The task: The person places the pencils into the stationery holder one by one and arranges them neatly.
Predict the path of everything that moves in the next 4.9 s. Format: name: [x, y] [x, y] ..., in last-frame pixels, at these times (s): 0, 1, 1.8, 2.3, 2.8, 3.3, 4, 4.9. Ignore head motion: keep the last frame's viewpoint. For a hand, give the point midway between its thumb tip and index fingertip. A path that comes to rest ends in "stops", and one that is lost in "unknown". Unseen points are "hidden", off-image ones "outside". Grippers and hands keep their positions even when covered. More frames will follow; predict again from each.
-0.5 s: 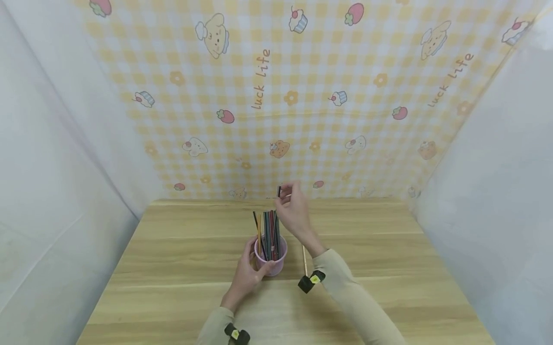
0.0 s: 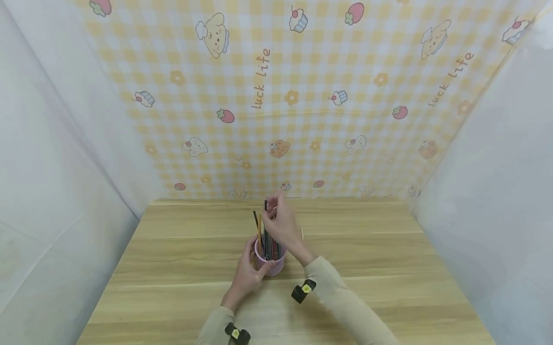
light yellow pencil: [302, 235] [302, 235] [302, 235] [307, 260] [311, 263] [312, 254] [312, 232] [295, 225]
right hand: [263, 208] [276, 211] [298, 219] [301, 233] [302, 239] [300, 229] [301, 203] [283, 190]

